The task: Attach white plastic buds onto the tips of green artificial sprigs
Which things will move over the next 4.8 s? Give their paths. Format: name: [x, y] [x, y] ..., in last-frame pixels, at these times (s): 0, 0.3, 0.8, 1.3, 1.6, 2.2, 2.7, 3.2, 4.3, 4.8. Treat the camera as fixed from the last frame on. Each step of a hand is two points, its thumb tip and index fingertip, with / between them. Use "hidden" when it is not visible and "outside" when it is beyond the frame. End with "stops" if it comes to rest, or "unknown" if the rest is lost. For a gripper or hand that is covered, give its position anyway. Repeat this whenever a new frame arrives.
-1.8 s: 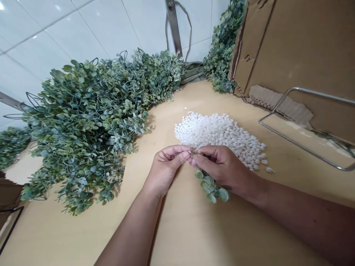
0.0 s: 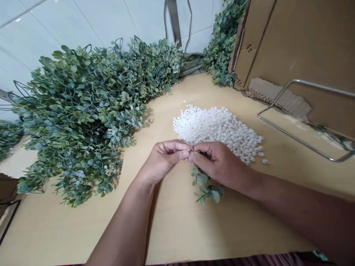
green artificial sprig: [204, 182] [204, 177] [203, 179] [198, 160] [199, 160] [207, 155] [203, 159] [199, 159] [201, 160] [202, 160]
left hand: [196, 153]/[193, 150] [193, 148]/[192, 144] [196, 150]/[192, 147] [202, 168]/[198, 157] [193, 154]/[190, 148] [181, 146]/[183, 144] [185, 148]/[187, 148] [194, 147]/[190, 144] [195, 145]/[192, 143] [195, 146]/[193, 144]
right hand: [191, 157]/[204, 167] [189, 153]/[194, 164] [189, 155]/[197, 165] [195, 138]/[205, 151] [184, 159]/[193, 156] [200, 141]/[205, 149] [194, 151]/[195, 155] [194, 150]/[195, 156] [195, 151]/[200, 156] [195, 151]/[203, 156]

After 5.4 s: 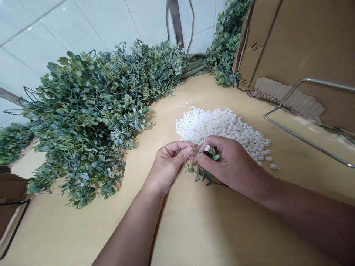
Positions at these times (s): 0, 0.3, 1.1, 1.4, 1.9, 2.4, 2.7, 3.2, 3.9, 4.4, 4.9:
green artificial sprig: [204, 164] [203, 163] [205, 162] [206, 163] [206, 163] [207, 164] [207, 163] [206, 165] [228, 184] [201, 185] [204, 220]
left hand: [200, 149]/[196, 148] [198, 149]/[194, 146] [201, 151]/[196, 147] [200, 149]/[195, 146] [198, 150]/[194, 146] [201, 151]/[196, 148] [201, 152]/[196, 149] [203, 152]/[197, 150] [194, 154]/[193, 153] [194, 160]/[191, 158] [183, 144]/[185, 140]
right hand: [200, 155]/[203, 160] [200, 153]/[203, 157] [204, 153]/[210, 157] [203, 152]/[210, 156] [201, 154]/[207, 156] [199, 154]/[207, 156] [200, 155]/[206, 157] [199, 152]/[204, 158] [228, 141]/[212, 161] [190, 162]/[192, 168] [187, 190]/[203, 200]

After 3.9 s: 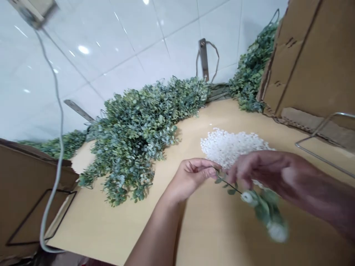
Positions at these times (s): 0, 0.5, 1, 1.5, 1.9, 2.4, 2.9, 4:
green artificial sprig: [256, 202] [229, 201] [232, 237] [226, 221] [232, 199] [240, 202] [239, 200] [243, 199]
left hand: [223, 171]/[220, 171] [224, 176]/[220, 175] [207, 162]/[209, 158] [202, 162]/[206, 163] [218, 163]/[216, 158] [222, 168]/[219, 164] stops
right hand: [255, 164]/[240, 180] [217, 178]/[219, 185] [213, 205]/[230, 217] [213, 193]/[223, 206] [217, 174]/[221, 187] [220, 174]/[226, 188] [219, 174]/[223, 186] [222, 174]/[225, 186]

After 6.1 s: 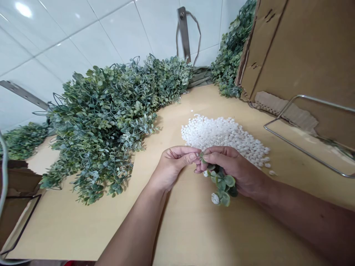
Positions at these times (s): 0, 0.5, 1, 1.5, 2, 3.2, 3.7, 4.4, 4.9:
green artificial sprig: [220, 182] [217, 183] [216, 180] [212, 179] [212, 180] hidden hidden hidden hidden
green artificial sprig: hidden hidden hidden hidden hidden hidden hidden [129, 113] [135, 118]
left hand: [200, 156]/[200, 152] [203, 159]/[201, 156] [201, 156]/[200, 152] [200, 154]/[199, 154] [202, 156]/[199, 156] [191, 146]/[197, 150] [205, 153]/[203, 158] [206, 156]/[209, 159] [205, 152]/[202, 158]
right hand: [202, 159]/[203, 169] [199, 162]/[201, 172] [197, 158]/[200, 171] [196, 155]/[201, 168] [195, 159]/[200, 172] unknown

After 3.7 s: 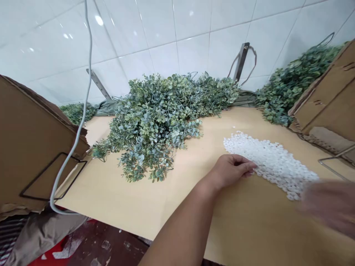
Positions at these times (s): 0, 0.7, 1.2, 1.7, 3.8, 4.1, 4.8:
green artificial sprig: hidden [188, 115] [202, 120] [213, 121] [226, 149] [223, 143] [209, 131]
left hand: [258, 167]/[255, 172] [257, 171]/[258, 175] [260, 166]/[254, 171] [208, 130]/[216, 134] [204, 131]/[205, 137] [207, 130]/[208, 137] [227, 139]/[228, 148]
right hand: [237, 162]/[229, 159] [188, 104]/[181, 106] [194, 101]/[193, 101] [222, 116]/[228, 120] [206, 140]/[216, 148] unknown

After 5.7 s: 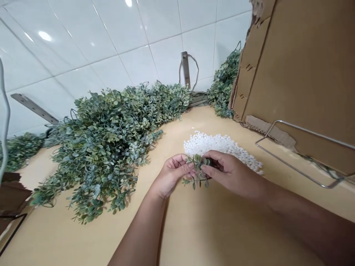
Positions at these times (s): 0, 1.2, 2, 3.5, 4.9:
green artificial sprig: [197, 169] [202, 219] [202, 201] [208, 176] [207, 183]
left hand: [197, 165]/[192, 168] [184, 160]/[189, 161] [178, 159]/[183, 160] [209, 170]/[205, 164] [205, 168]/[200, 167]
right hand: [200, 166]/[202, 170] [195, 205]/[204, 207] [193, 190]/[198, 194] [200, 175]/[201, 167] [202, 175]/[205, 173]

